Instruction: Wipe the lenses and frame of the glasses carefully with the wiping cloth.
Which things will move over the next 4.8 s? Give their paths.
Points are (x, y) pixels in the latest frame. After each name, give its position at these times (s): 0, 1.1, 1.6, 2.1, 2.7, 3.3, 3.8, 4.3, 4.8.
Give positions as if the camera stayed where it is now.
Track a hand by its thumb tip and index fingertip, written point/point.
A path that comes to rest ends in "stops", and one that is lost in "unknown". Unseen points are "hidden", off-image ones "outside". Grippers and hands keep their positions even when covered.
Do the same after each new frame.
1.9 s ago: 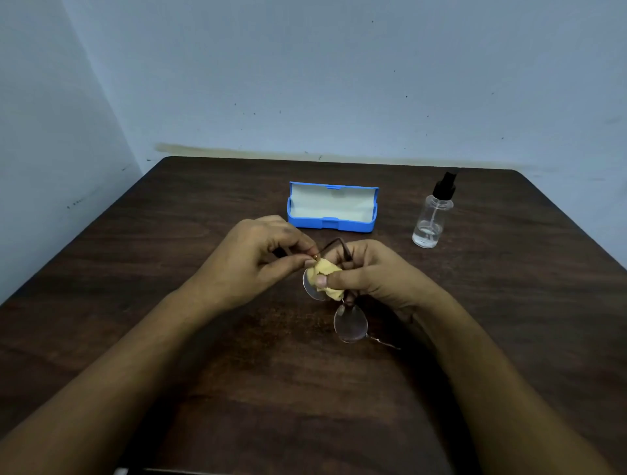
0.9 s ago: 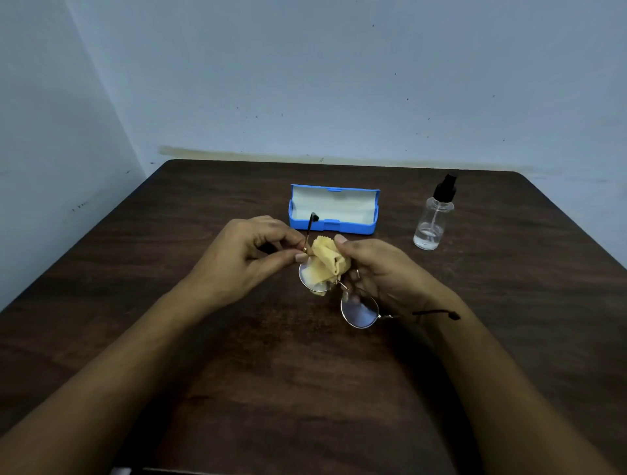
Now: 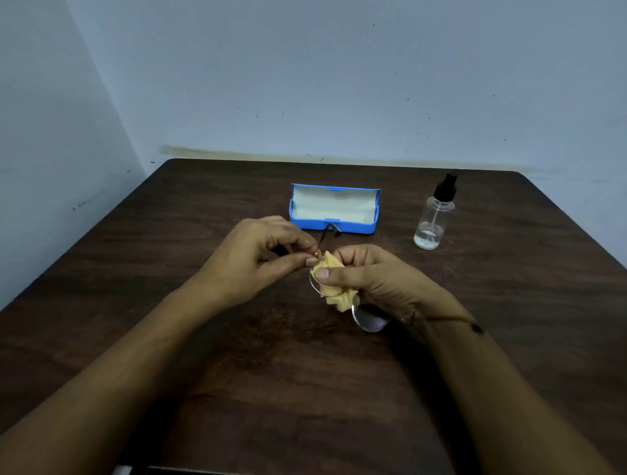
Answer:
metal-framed glasses: (348, 297) (345, 304) (346, 292) (323, 263) (325, 275) (318, 258) (321, 272) (322, 260) (304, 245)
yellow wiping cloth: (334, 281) (327, 285) (333, 281) (355, 263) (344, 300) (364, 256) (338, 291) (362, 253) (389, 250)
left hand: (311, 258)/(316, 251) (318, 260)/(327, 257) (312, 257)/(317, 254) (282, 238)/(284, 236) (285, 244)/(289, 242) (274, 241)/(276, 237) (281, 244)/(282, 240) (274, 248)/(277, 242) (259, 243)/(262, 240)
right hand: (320, 279)/(321, 282) (318, 292)/(316, 284) (328, 277)/(324, 284) (348, 251)/(340, 266) (335, 297)/(331, 302) (358, 239)/(348, 257) (339, 281)/(328, 291) (355, 237)/(346, 249) (387, 213)/(377, 238)

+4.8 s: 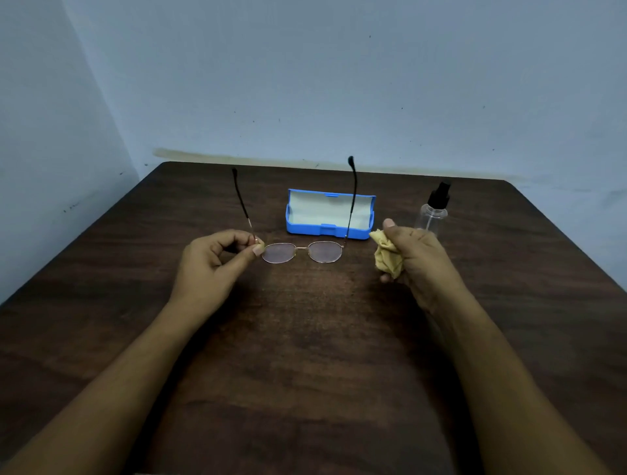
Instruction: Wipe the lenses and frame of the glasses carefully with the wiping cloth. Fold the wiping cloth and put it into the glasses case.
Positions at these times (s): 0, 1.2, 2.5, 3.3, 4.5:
metal-framed glasses: (302, 249) (302, 244) (313, 268) (315, 269) (315, 263)
yellow wiping cloth: (386, 255) (364, 277) (357, 279) stops
left hand: (257, 247)/(261, 244) (256, 246)/(258, 243) (269, 261)/(277, 241) (271, 267)/(282, 258) (270, 260)/(280, 254)
right hand: (383, 218)/(373, 243) (376, 266)/(379, 264) (352, 247)/(344, 239) (346, 263)/(339, 260) (351, 264)/(345, 260)

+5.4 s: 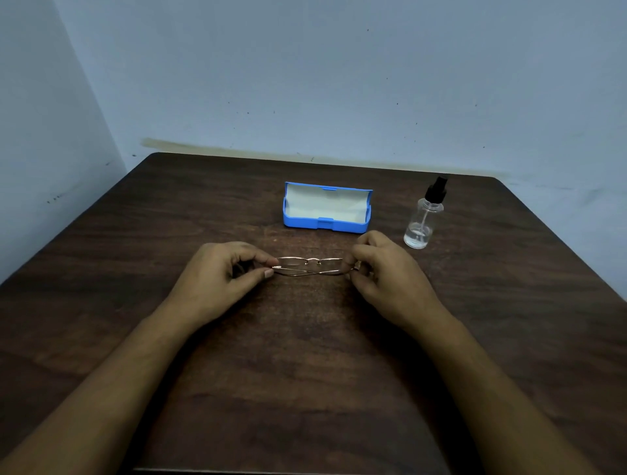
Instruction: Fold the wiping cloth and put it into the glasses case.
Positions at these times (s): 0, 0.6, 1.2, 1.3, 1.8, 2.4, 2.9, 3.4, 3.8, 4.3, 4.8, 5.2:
yellow wiping cloth: (367, 271) (367, 271) (378, 247) (366, 223) (340, 200) (327, 199) (371, 197) (383, 208) (399, 242) (352, 225) (364, 241) (353, 229)
left hand: (269, 272)/(278, 263) (266, 272)/(275, 263) (285, 244)/(292, 238) (306, 234)/(310, 223) (332, 208)/(327, 211) (326, 199)/(329, 202) (318, 196)/(321, 196) (294, 179)/(297, 189) (340, 209)/(340, 213) (283, 185)/(295, 194) (302, 213)/(302, 203) (284, 206)/(292, 192)
right hand: (352, 274)/(343, 271) (382, 246)/(386, 241) (381, 240)/(384, 240) (376, 219)/(376, 219) (349, 189)/(341, 199) (346, 207)/(350, 185) (368, 193)/(364, 202) (366, 192)/(364, 179) (370, 215)/(361, 195) (382, 189)/(371, 193) (375, 210)/(371, 198) (385, 217)/(384, 201)

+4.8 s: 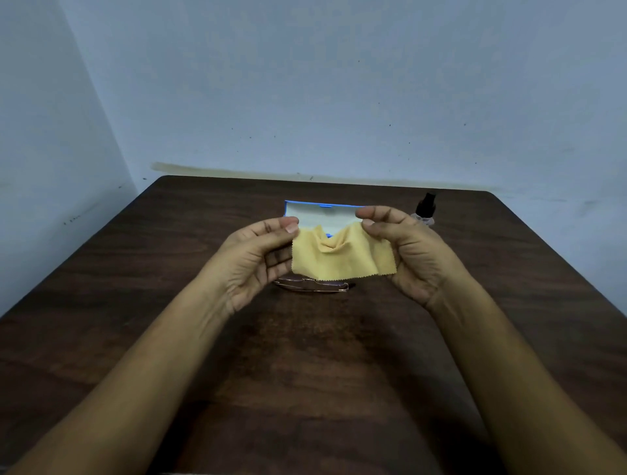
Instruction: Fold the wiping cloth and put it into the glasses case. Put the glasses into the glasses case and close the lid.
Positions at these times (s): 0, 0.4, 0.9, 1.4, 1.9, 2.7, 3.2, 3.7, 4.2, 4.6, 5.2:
yellow wiping cloth: (342, 254) (333, 244) (324, 232) (323, 245) (323, 209) (336, 217) (331, 220) (317, 216) (319, 231) (317, 236) (316, 236)
left hand: (297, 229)/(297, 221) (280, 224)/(287, 211) (277, 212)/(284, 212) (285, 230)/(287, 217) (269, 202)/(269, 171) (312, 188)/(328, 190) (310, 233)/(319, 234) (291, 208)/(293, 212) (295, 226)/(285, 220) (289, 224)/(280, 218) (283, 224)/(277, 232)
right hand: (365, 226)/(360, 214) (375, 232)/(374, 217) (370, 215)/(373, 218) (358, 232)/(362, 216) (384, 211)/(374, 190) (366, 190)/(350, 186) (373, 192)/(373, 188) (357, 217)/(357, 217) (356, 229)/(352, 229) (353, 227)/(357, 232) (348, 235)/(354, 234)

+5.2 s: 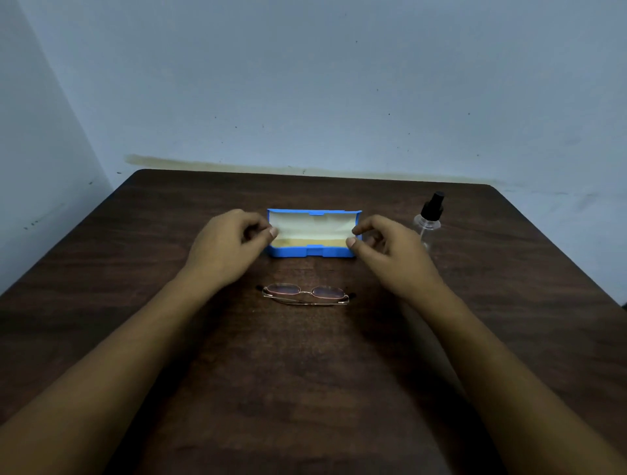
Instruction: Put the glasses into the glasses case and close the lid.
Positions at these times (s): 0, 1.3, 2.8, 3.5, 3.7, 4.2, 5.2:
metal-framed glasses: (306, 295) (315, 248) (315, 240) hidden hidden hidden hidden
left hand: (275, 230)/(269, 239) (276, 254)/(274, 249) (267, 210)/(271, 203) (280, 238)/(273, 230) (281, 242)/(285, 223) (280, 245)/(285, 226) (331, 266)/(320, 240)
right hand: (349, 241)/(355, 240) (353, 257)/(353, 259) (353, 228)/(354, 206) (348, 254)/(343, 230) (342, 257)/(339, 232) (340, 265)/(337, 237) (410, 242)/(426, 227)

